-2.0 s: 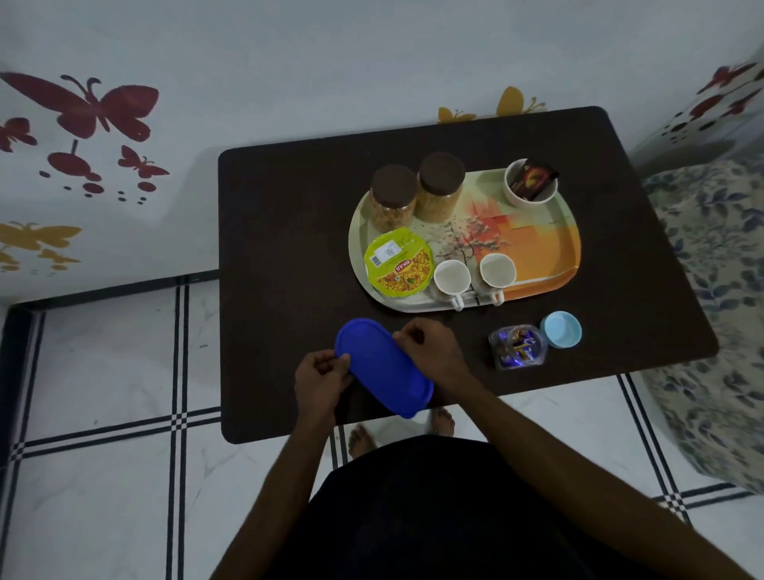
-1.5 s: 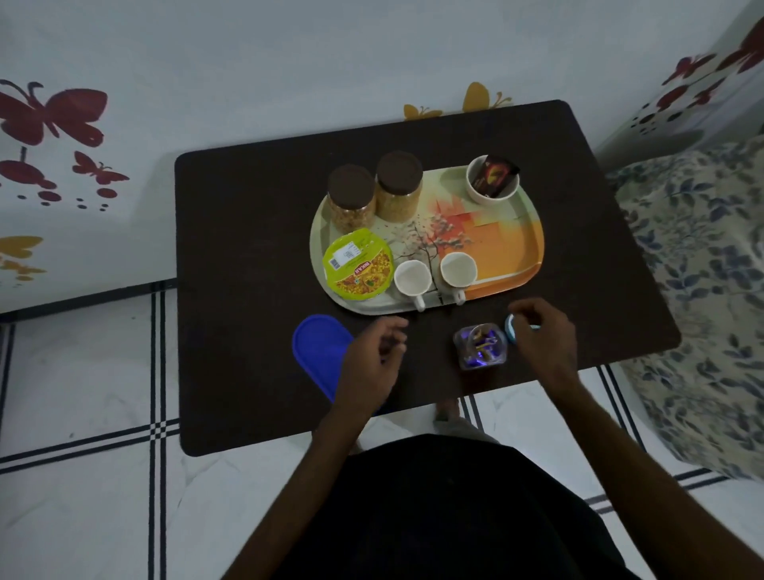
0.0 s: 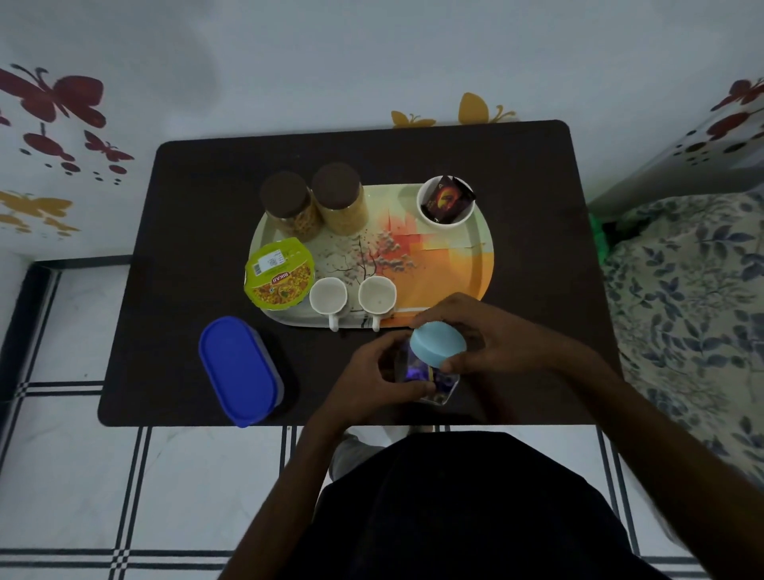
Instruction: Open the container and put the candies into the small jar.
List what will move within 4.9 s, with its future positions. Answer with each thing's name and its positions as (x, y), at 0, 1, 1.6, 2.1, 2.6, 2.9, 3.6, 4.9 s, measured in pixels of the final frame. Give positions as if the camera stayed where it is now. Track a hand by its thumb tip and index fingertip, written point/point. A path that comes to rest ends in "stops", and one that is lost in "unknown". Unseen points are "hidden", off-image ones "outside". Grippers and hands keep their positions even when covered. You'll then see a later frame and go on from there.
oval container with blue lid: (241, 371) (241, 371) (241, 371) (241, 371) (241, 371) (248, 374) (255, 374) (266, 377)
small clear candy jar: (429, 372) (435, 363) (430, 360) (402, 321) (381, 207) (379, 203) (378, 198) (382, 198)
light blue jar lid: (437, 343) (444, 331) (443, 322) (418, 296) (390, 192) (386, 192) (384, 185) (388, 184)
left hand: (426, 382)/(417, 334) (433, 369)/(425, 323) (449, 370)/(432, 329) (422, 336)/(396, 285) (319, 263)/(321, 251) (253, 318)/(236, 297) (266, 342)/(218, 312) (278, 346)/(230, 314)
right hand: (437, 365)/(414, 319) (431, 346)/(414, 307) (415, 324)/(433, 320) (411, 329)/(399, 268) (378, 218)/(389, 172) (375, 216)/(386, 177) (376, 211)/(382, 165) (389, 204)/(386, 164)

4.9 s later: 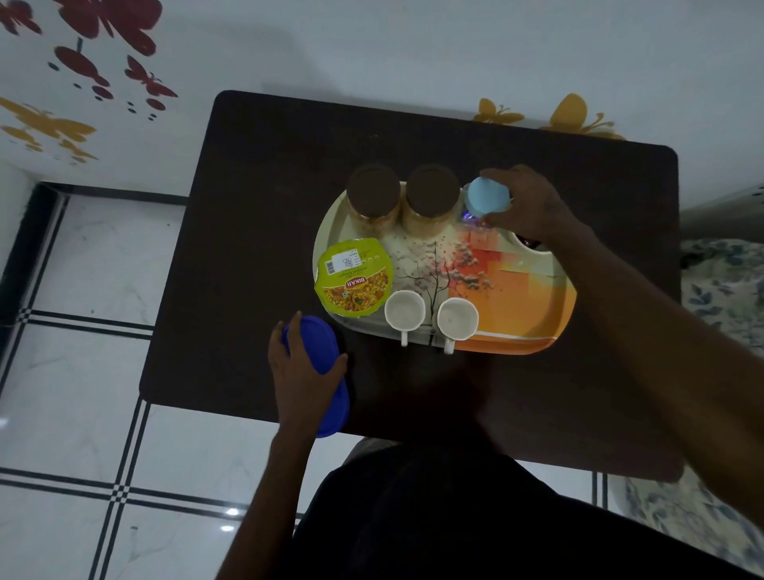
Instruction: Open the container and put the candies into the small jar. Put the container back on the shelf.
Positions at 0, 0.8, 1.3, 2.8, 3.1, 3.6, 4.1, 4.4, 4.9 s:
oval container with blue lid: (318, 375) (334, 383) (350, 387) outside outside outside outside outside outside
left hand: (345, 356)/(298, 313) (346, 361)/(292, 338) (360, 434)/(347, 429) outside outside outside outside outside outside
right hand: (485, 220)/(490, 173) (447, 391)/(437, 387) (393, 423)/(401, 420) outside outside outside outside outside outside

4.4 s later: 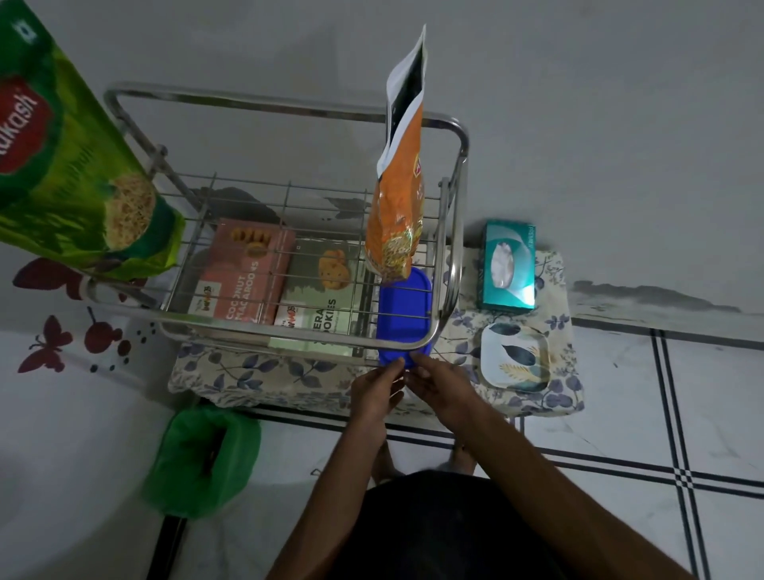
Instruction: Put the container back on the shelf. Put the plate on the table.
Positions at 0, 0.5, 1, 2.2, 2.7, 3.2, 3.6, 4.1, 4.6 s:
square leaf-patterned plate: (514, 355) (514, 355) (514, 355) (514, 355) (514, 355) (510, 357) (508, 358) (535, 400) outside
left hand: (403, 362)/(403, 366) (402, 355)/(403, 360) (396, 355)/(399, 362) (405, 381)/(406, 390) (478, 382)/(484, 378) (500, 370)/(495, 365) (487, 366)/(477, 366) (507, 428)/(505, 450) outside
right hand: (409, 356)/(409, 361) (409, 349)/(405, 352) (404, 352)/(412, 356) (440, 366)/(430, 369) (545, 376)/(542, 378) (544, 375)/(543, 379) (537, 384)/(545, 383) (585, 427)/(585, 423) outside

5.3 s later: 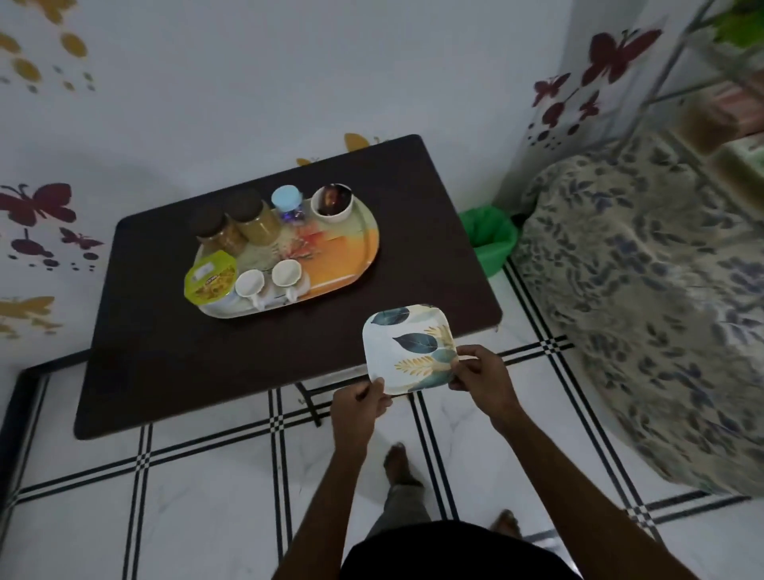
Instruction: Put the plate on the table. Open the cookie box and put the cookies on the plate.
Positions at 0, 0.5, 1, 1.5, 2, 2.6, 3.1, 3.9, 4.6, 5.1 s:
square leaf-patterned plate: (409, 348) (383, 317) (380, 313) (382, 307) stops
pink coconut macaroons box: (731, 114) (731, 114) (731, 114) (731, 114) (731, 114) (731, 114) (749, 103) (740, 98) (658, 131) (548, 205)
left hand: (380, 381)/(385, 387) (358, 343)/(361, 353) (356, 342)/(357, 345) (338, 316)/(339, 318) (533, 242)/(538, 243) (671, 132)/(661, 126) (700, 89)/(709, 89) (696, 85)/(683, 92) (630, 145)/(634, 147) (534, 223)/(542, 230)
right hand: (456, 365)/(454, 358) (420, 327)/(419, 320) (417, 323)/(417, 314) (444, 307)/(443, 302) (610, 266)/(607, 264) (733, 127)/(763, 119) (720, 118)/(722, 117) (731, 110)/(738, 102) (698, 133)/(695, 142) (605, 216)/(587, 214)

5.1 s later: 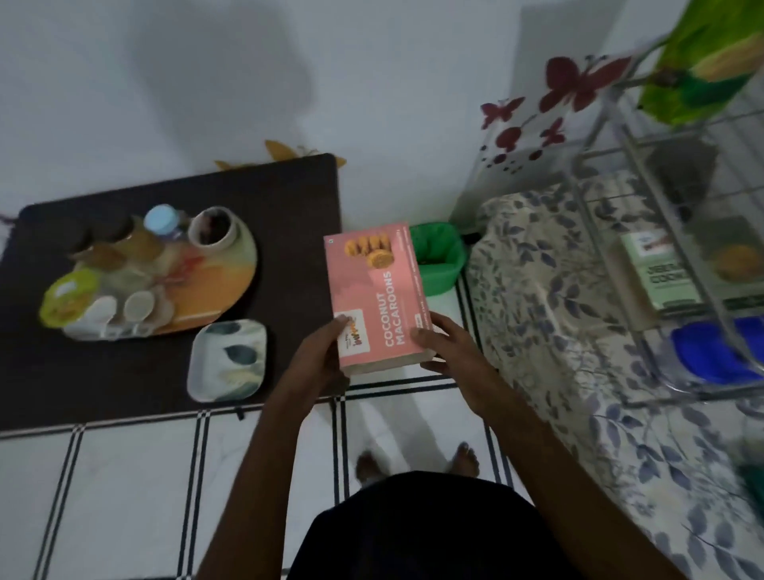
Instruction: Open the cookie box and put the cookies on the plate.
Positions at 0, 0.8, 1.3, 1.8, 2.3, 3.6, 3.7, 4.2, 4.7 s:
pink coconut macaroons box: (377, 297) (54, 435) (11, 406) outside outside outside stops
clear plastic cookie tub: hidden hidden hidden hidden (42, 377) (104, 376) (97, 374) (67, 368) (95, 368)
clear plastic tub lid: hidden hidden hidden hidden (70, 374) (131, 375) (125, 374) (93, 359) outside
left hand: (345, 321)/(362, 326) (43, 468)/(63, 458) (22, 425)/(44, 420) (10, 395)/outside (3, 397)/outside (86, 416)/(82, 343) (79, 413)/(77, 342) (25, 385)/(41, 375) outside
right hand: (410, 332)/(414, 315) (124, 409)/(117, 416) (62, 397)/(76, 392) (42, 376)/(54, 368) (31, 379)/(39, 370) (110, 360)/(121, 355) (101, 355)/(111, 357) (84, 332)/(105, 356) (122, 368)/(122, 345)

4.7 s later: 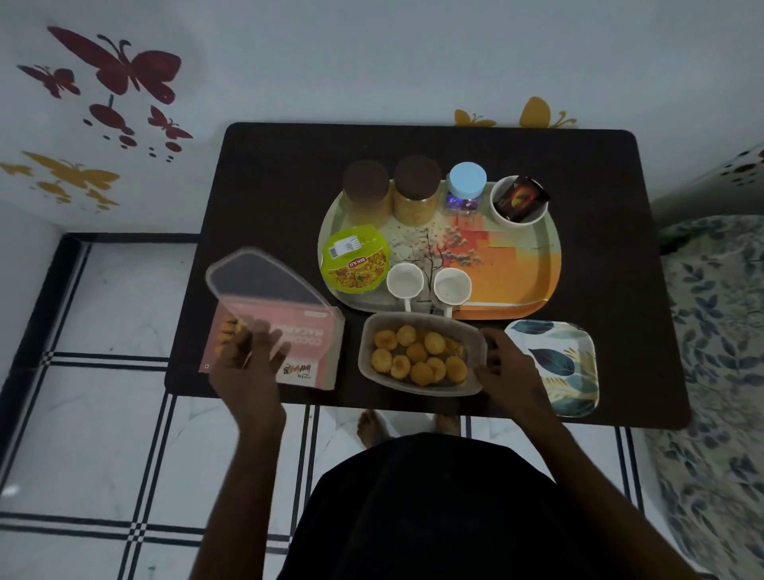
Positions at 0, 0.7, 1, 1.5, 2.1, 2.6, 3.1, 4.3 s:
pink coconut macaroons box: (272, 343) (259, 353) stops
clear plastic cookie tub: (421, 355) (434, 366) stops
clear plastic tub lid: (269, 305) (273, 332) (273, 323) stops
round golden cookie: (421, 374) (421, 374) (421, 374) (421, 374) (421, 374) (421, 374) (435, 381) (528, 337)
round golden cookie: (436, 368) (436, 368) (436, 368) (436, 368) (436, 368) hidden hidden (546, 338)
left hand: (266, 329)/(266, 322) (251, 366)/(226, 357) (319, 316)/(300, 292) (419, 296)/(412, 256) (416, 295)/(406, 257) (382, 368)/(370, 333) (383, 373)/(384, 352) (380, 365)/(385, 355)
right hand: (474, 365)/(473, 336) (482, 350)/(481, 331) (449, 311)/(455, 277) (443, 310)/(440, 269) (454, 296)/(453, 280) (434, 375)/(440, 358) (431, 382)/(435, 341) (526, 338)/(532, 332)

